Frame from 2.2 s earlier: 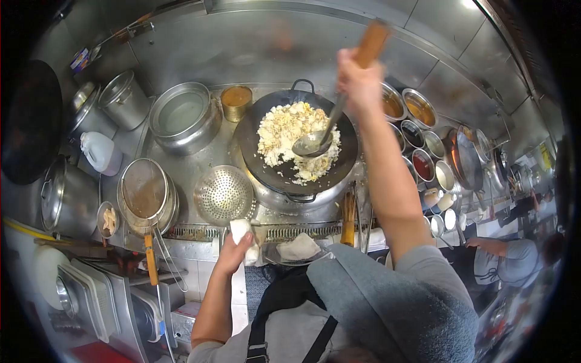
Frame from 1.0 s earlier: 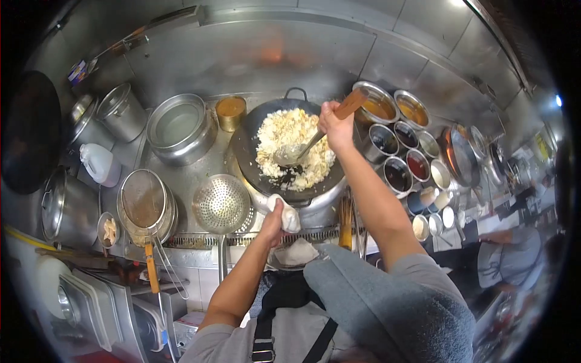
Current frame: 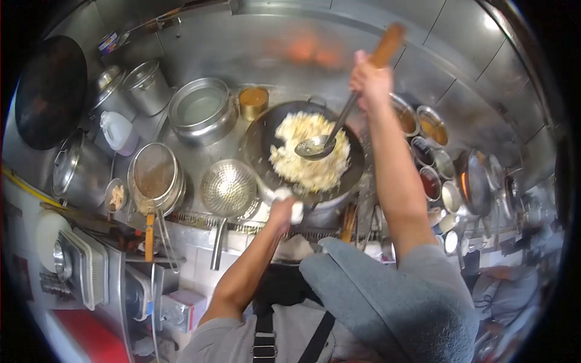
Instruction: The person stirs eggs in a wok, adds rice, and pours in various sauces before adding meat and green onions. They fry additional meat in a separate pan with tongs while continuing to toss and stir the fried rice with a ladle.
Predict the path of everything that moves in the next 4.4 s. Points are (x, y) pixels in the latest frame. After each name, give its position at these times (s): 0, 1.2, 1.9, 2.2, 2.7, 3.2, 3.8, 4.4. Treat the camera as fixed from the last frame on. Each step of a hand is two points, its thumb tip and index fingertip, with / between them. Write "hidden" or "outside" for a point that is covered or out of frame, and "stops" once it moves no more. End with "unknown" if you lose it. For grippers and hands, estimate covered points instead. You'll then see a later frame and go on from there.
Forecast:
metal ladle with wooden handle: (345, 113) (338, 154) (326, 118) (325, 117) (341, 134) (368, 128) (380, 121) (382, 111)
black two-handled wok: (304, 152) (301, 160) (309, 147) (309, 147) (309, 147) (306, 157) (299, 176) (303, 144)
folded white cloth: (290, 205) (294, 209) (255, 249) (221, 275) (277, 225) (291, 207) (282, 238) (294, 204)
egg fried rice: (309, 152) (300, 171) (305, 146) (309, 147) (315, 146) (307, 155) (297, 170) (301, 147)
left hand: (294, 199)/(296, 199) (297, 204)/(300, 204) (261, 241)/(261, 239) (231, 269)/(228, 263) (273, 210)/(281, 213) (294, 200)/(296, 201) (288, 226)/(290, 222) (297, 194)/(300, 198)
right hand: (359, 51)/(367, 69) (363, 79)/(368, 92) (311, 67)/(319, 80) (300, 82)/(311, 88) (339, 88)/(346, 101) (401, 64)/(402, 78) (417, 35)/(418, 57) (402, 43)/(404, 57)

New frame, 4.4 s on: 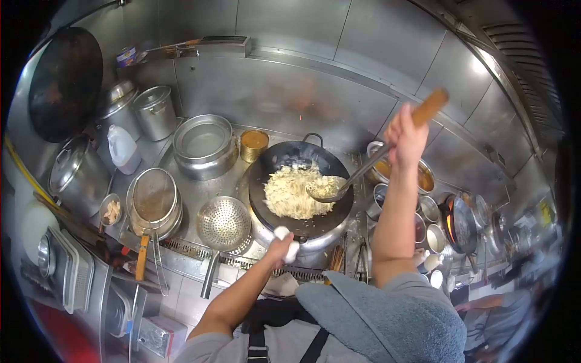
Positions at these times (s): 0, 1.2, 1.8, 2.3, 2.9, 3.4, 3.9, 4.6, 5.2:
metal ladle with wooden handle: (370, 163) (327, 173) (344, 169) (343, 172) (332, 170) (332, 165) (361, 185) (341, 165) (338, 157)
black two-handled wok: (300, 189) (312, 190) (312, 190) (312, 190) (305, 189) (302, 190) (301, 208) (293, 214) (302, 190)
folded white cloth: (287, 243) (220, 300) (232, 286) (278, 253) (287, 236) (287, 237) (293, 252) (276, 274) (241, 283)
egg fried rice: (299, 191) (311, 194) (316, 186) (311, 187) (307, 185) (310, 188) (301, 221) (299, 195) (301, 193)
left hand: (290, 233)/(293, 237) (224, 292)/(224, 293) (242, 284)/(239, 278) (272, 237)/(285, 244) (291, 230)/(291, 229) (291, 230)/(291, 231) (297, 244)/(298, 243) (283, 260)/(284, 255) (241, 277)/(244, 278)
right hand: (391, 105)/(392, 117) (312, 139)/(317, 147) (349, 130)/(350, 144) (363, 133)/(364, 141) (341, 135)/(344, 142) (326, 139)/(334, 151) (399, 129)/(398, 144) (355, 107)/(357, 118) (345, 114)/(348, 125)

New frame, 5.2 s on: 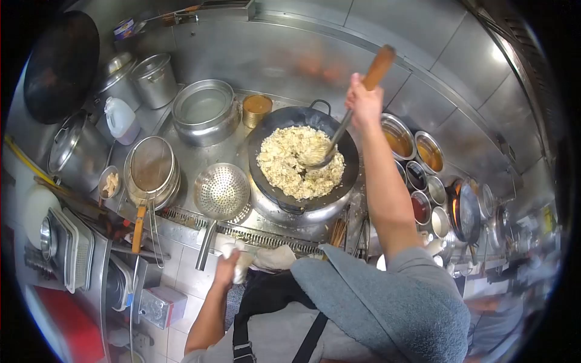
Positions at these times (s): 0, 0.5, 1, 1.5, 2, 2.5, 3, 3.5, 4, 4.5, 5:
metal ladle with wooden handle: (344, 123) (313, 152) (331, 142) (364, 163) (347, 143) (338, 143) (344, 148) (366, 138) (334, 133) (401, 155) (381, 153)
black two-handled wok: (304, 157) (304, 157) (304, 157) (304, 157) (304, 157) (304, 157) (304, 157) (304, 157) (302, 158) (296, 188) (291, 194)
folded white cloth: (235, 256) (180, 247) (187, 249) (190, 252) (229, 255) (235, 246) (281, 207) (282, 206) (282, 206) (277, 245) (274, 233)
egg fried rice: (300, 162) (298, 159) (304, 159) (304, 155) (312, 159) (313, 160) (309, 159) (304, 156) (302, 157) (295, 199) (285, 201)
left hand: (236, 249)/(239, 250) (186, 250)/(177, 238) (180, 247)/(186, 240) (203, 253)/(198, 240) (228, 252)/(234, 248) (238, 237)/(245, 238) (278, 194)/(290, 203) (288, 194)/(291, 199) (289, 199)/(290, 200) (284, 229)/(286, 226) (281, 228)/(283, 227)
right hand: (354, 76)/(356, 89) (320, 118)/(325, 130) (341, 104)/(341, 114) (384, 117)/(389, 126) (371, 99)/(373, 107) (335, 111)/(341, 124) (361, 106)/(365, 114) (386, 95)/(387, 107) (340, 83)/(347, 94) (465, 72)/(457, 89) (434, 64)/(434, 86)

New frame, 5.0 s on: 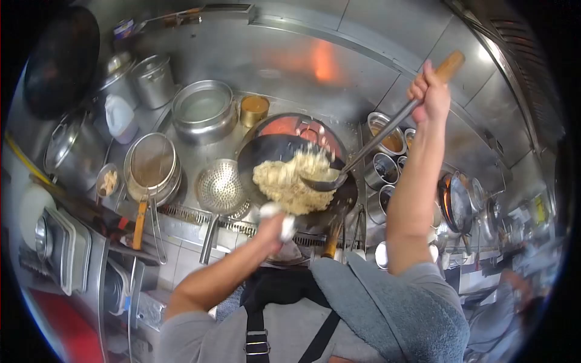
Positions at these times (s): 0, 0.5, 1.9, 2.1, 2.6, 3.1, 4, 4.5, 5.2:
metal ladle with wooden handle: (379, 136) (356, 143) (334, 116) (333, 122) (342, 140) (357, 125) (328, 125) (349, 126) (354, 122)
black two-handled wok: (297, 180) (299, 173) (312, 143) (312, 143) (312, 143) (312, 143) (307, 146) (305, 149) (299, 176)
folded white cloth: (280, 220) (286, 209) (204, 253) (193, 247) (214, 235) (249, 234) (287, 196) (285, 196) (271, 246)
egg fried rice: (295, 182) (291, 179) (314, 139) (310, 143) (309, 144) (314, 142) (307, 145) (308, 150) (308, 159)
left hand: (287, 214)/(289, 214) (290, 213)/(291, 210) (204, 242)/(207, 243) (195, 240)/(195, 240) (220, 228)/(218, 228) (253, 226)/(255, 229) (290, 192)/(285, 191) (292, 186)/(292, 189) (281, 237)/(279, 233)
right hand: (421, 61)/(422, 79) (384, 71)/(387, 85) (334, 83)/(337, 91) (320, 84)/(328, 93) (348, 100)/(349, 107) (371, 84)/(372, 92) (325, 92)/(331, 103) (361, 101)/(366, 111) (387, 71)/(385, 84)

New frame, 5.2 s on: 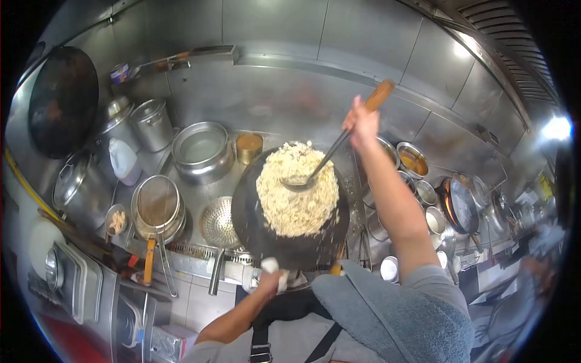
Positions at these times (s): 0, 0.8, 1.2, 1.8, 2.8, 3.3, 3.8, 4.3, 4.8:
metal ladle with wooden handle: (333, 149) (315, 169) (342, 138) (309, 160) (300, 164) (308, 152) (304, 170) (339, 159) (341, 163)
black two-handled wok: (290, 205) (291, 191) (293, 185) (296, 183) (296, 183) (296, 183) (296, 183) (296, 183) (303, 180)
folded white cloth: (275, 273) (284, 239) (283, 226) (194, 308) (198, 295) (206, 295) (214, 288) (242, 267) (287, 226)
egg fried rice: (297, 189) (290, 199) (289, 191) (294, 184) (294, 185) (296, 181) (296, 184) (308, 172) (313, 176)
left hand: (283, 264)/(282, 260) (289, 238)/(288, 235) (288, 222)/(289, 222) (191, 299)/(195, 298) (202, 290)/(198, 284) (212, 288)/(208, 283) (221, 283)/(217, 278) (248, 260)/(247, 259) (291, 220)/(293, 220)
right hand: (356, 95)/(357, 107) (325, 115)/(330, 124) (347, 73)/(352, 86) (294, 128)/(301, 135) (298, 132)/(302, 140) (306, 121)/(311, 132) (304, 136)/(309, 148) (331, 125)/(335, 135) (355, 130)/(355, 137)

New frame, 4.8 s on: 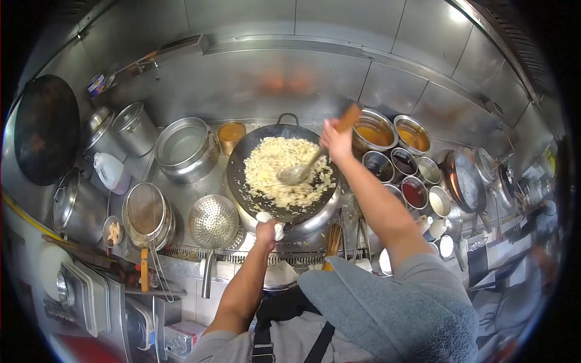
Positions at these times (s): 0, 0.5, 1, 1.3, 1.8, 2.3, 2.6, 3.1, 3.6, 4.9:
metal ladle with wooden handle: (319, 153) (340, 132) (295, 140) (274, 169) (289, 177) (293, 169) (328, 153) (315, 129) (270, 154) (320, 143)
black two-handled wok: (283, 173) (283, 172) (279, 174) (280, 174) (276, 184) (282, 183) (277, 198) (282, 177) stops
folded white cloth: (271, 224) (269, 223) (269, 224) (268, 225) (269, 236) (273, 242) (266, 250) (271, 227) (209, 298) (220, 276)
egg fried rice: (287, 172) (282, 169) (271, 175) (260, 181) (270, 199) (271, 195) (255, 212) (259, 193) (235, 180) (275, 172)
left hand: (275, 217)/(277, 217) (273, 219)/(275, 218) (271, 219)/(273, 218) (273, 217)/(274, 217) (273, 233)/(276, 233) (277, 239)/(278, 238) (270, 244)/(272, 241) (275, 224)/(279, 227) (213, 292)/(217, 290) (228, 276)/(224, 267)
right hand: (332, 112)/(334, 120) (348, 87)/(351, 99) (296, 96)/(302, 103) (278, 125)/(286, 129) (311, 108)/(317, 116) (306, 103)/(311, 114) (344, 63)/(349, 84) (327, 40)/(334, 58) (269, 114)/(276, 123) (332, 96)/(335, 105)

